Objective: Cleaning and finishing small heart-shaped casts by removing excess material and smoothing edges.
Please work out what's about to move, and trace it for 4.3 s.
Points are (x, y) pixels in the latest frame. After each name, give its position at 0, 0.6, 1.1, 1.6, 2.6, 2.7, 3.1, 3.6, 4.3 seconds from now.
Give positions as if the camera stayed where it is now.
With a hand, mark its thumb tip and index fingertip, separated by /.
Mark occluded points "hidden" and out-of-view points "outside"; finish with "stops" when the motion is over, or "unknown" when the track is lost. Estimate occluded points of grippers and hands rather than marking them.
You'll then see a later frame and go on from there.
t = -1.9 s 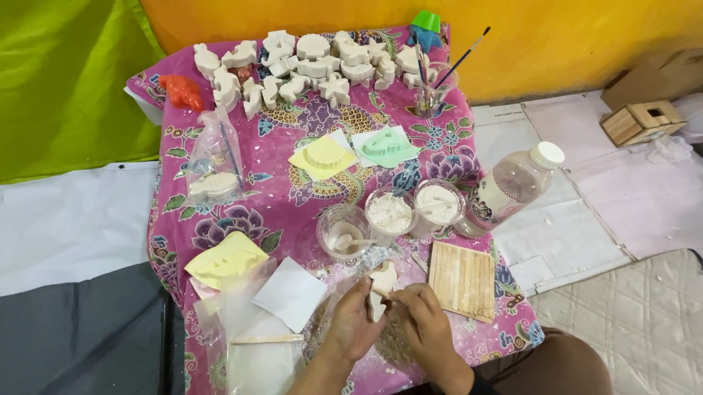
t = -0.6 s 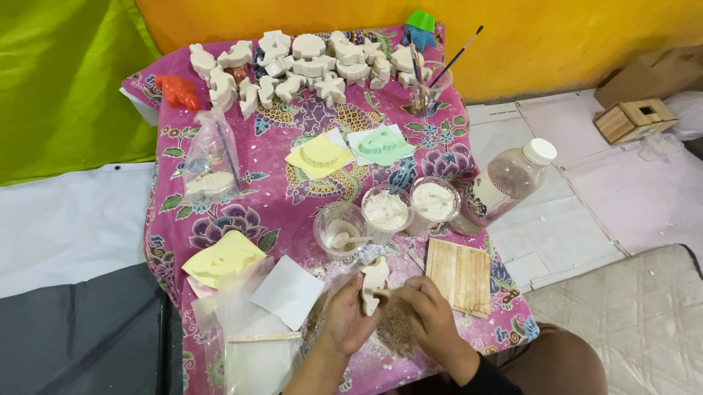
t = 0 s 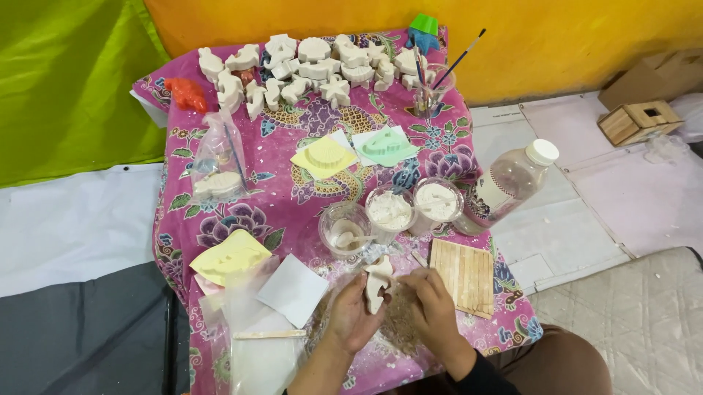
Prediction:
wooden popsicle stick: (386, 278) (382, 272) (379, 281) (378, 288) (388, 297) (386, 300) stops
left hand: (365, 274)/(377, 271) (368, 277)/(378, 275) (363, 274)/(377, 269) (357, 270)/(381, 255) (357, 266)/(388, 265) (365, 271)/(384, 266) (369, 275)/(381, 275) (371, 275)/(384, 277) (364, 269)/(382, 264)
right hand: (409, 291)/(397, 278) (398, 284)/(390, 272) (393, 291)/(388, 282) (390, 300)/(385, 289) (402, 305)/(394, 297) (399, 307)/(393, 302) (396, 308)/(389, 301) (390, 308)/(388, 303) (399, 308)/(392, 299)

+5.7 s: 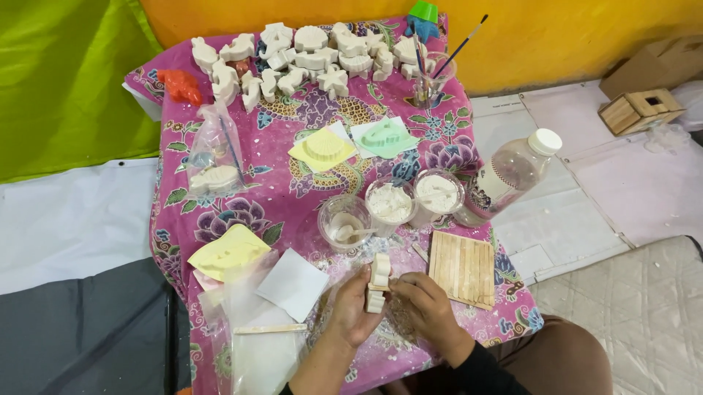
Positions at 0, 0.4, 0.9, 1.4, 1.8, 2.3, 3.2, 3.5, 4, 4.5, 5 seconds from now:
wooden popsicle stick: (381, 287) (380, 296) (387, 292) (391, 280) (386, 286) (381, 291) (386, 302) (378, 302) (373, 315) (382, 306) (403, 281)
right hand: (396, 295)/(391, 285) (394, 302)/(390, 301) (403, 297)/(398, 289) (408, 292)/(400, 279) (409, 301)/(397, 285) (399, 302)/(391, 287) (398, 303)/(396, 305) (397, 314)/(390, 301) (397, 326)/(386, 313) (406, 320)/(393, 306) (411, 293)/(411, 280)

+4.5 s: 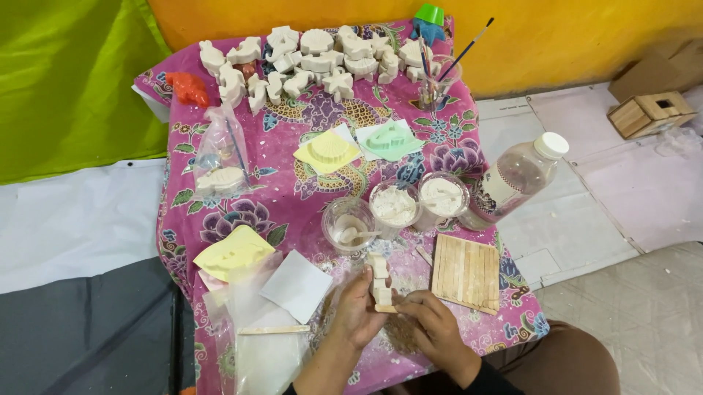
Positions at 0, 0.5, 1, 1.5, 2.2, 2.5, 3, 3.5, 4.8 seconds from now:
white plaster cast: (380, 281) (386, 280) (395, 289) (392, 284) (388, 280) (386, 278) (386, 275) (386, 271) (392, 274)
wooden popsicle stick: (387, 308) (408, 284) (407, 273) (396, 284) (397, 280) (398, 270) (394, 273) (386, 284) (392, 290)
left hand: (368, 268)/(379, 264) (379, 279)/(379, 269) (387, 279)/(391, 273) (381, 279)/(387, 272) (374, 274)/(384, 266) (372, 271)/(384, 262) (370, 271)/(384, 257) (369, 270)/(383, 257) (376, 270)/(392, 268)
right hand: (410, 323)/(398, 309) (416, 296)/(416, 283) (418, 286)/(416, 273) (409, 296)/(403, 282) (413, 298)/(407, 283) (413, 287)/(408, 274) (411, 289)/(404, 275) (403, 301)/(397, 287) (404, 297)/(399, 293)

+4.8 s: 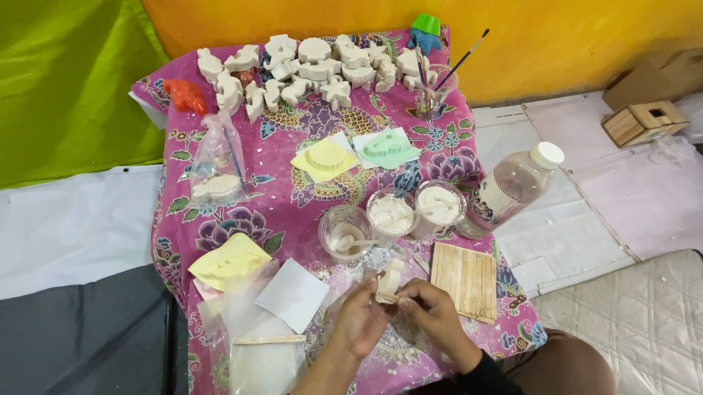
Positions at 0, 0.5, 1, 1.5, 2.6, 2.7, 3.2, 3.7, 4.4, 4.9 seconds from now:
wooden popsicle stick: (389, 297) (390, 288) (385, 298) (387, 306) (393, 309) (392, 309) (391, 306) (415, 286) (408, 284) (403, 279)
left hand: (372, 277)/(389, 275) (383, 291)/(389, 287) (379, 286)/(388, 286) (380, 286)/(386, 288) (386, 287)/(389, 292) (384, 287)/(390, 290) (381, 287)/(386, 281) (380, 287)/(385, 279) (382, 285)/(387, 283) (370, 279)/(374, 266)
right hand: (401, 304)/(396, 300) (403, 299)/(404, 291) (399, 309)/(396, 300) (401, 311)/(394, 305) (404, 314)/(400, 313) (403, 314)/(398, 308) (405, 315)/(402, 303) (422, 297)/(423, 289) (418, 296)/(419, 290) (412, 305)/(410, 295)

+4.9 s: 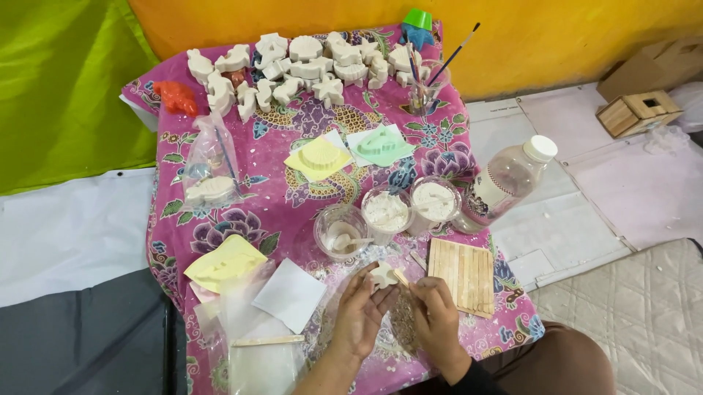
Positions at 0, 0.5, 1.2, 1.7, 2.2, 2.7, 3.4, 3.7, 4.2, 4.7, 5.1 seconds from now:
wooden popsicle stick: (401, 279) (384, 286) (401, 271) (390, 278) (376, 295) (384, 290) (388, 290) (390, 283) (384, 289) (405, 272) (413, 269)
left hand: (367, 279)/(372, 266) (371, 283)/(377, 261) (372, 287)/(377, 262) (371, 285)/(380, 264) (363, 280)/(377, 264) (364, 282)/(377, 264) (367, 283)/(382, 265) (368, 284)/(382, 267) (371, 283)/(381, 264) (373, 284)/(382, 266) (382, 294)/(385, 268)
right hand: (410, 304)/(407, 294) (394, 303)/(392, 297) (406, 287)/(408, 283) (397, 295)/(397, 291) (386, 308)/(386, 305) (394, 304)/(394, 301) (396, 301)/(397, 299) (398, 299)/(399, 296) (394, 304)/(395, 300) (411, 283)/(414, 282) (419, 284)/(420, 281)

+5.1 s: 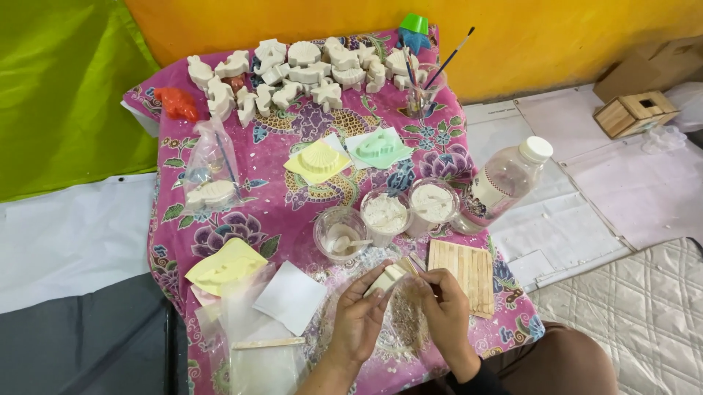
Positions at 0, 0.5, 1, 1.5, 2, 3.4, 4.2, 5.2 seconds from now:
wooden popsicle stick: (411, 269) (403, 272) (413, 263) (405, 271) (407, 273) (386, 289) (385, 297) (405, 277)
left hand: (381, 294)/(383, 268) (383, 294)/(383, 266) (387, 294)/(389, 270) (371, 287)/(382, 271) (377, 286)/(387, 274) (372, 287)/(389, 281) stops
right hand: (417, 283)/(417, 280) (410, 287)/(413, 284) (424, 280)/(424, 271) (415, 284)/(417, 278) (419, 286)/(420, 280) (399, 301)/(398, 296) (400, 303)/(398, 303) (421, 292)/(417, 281)

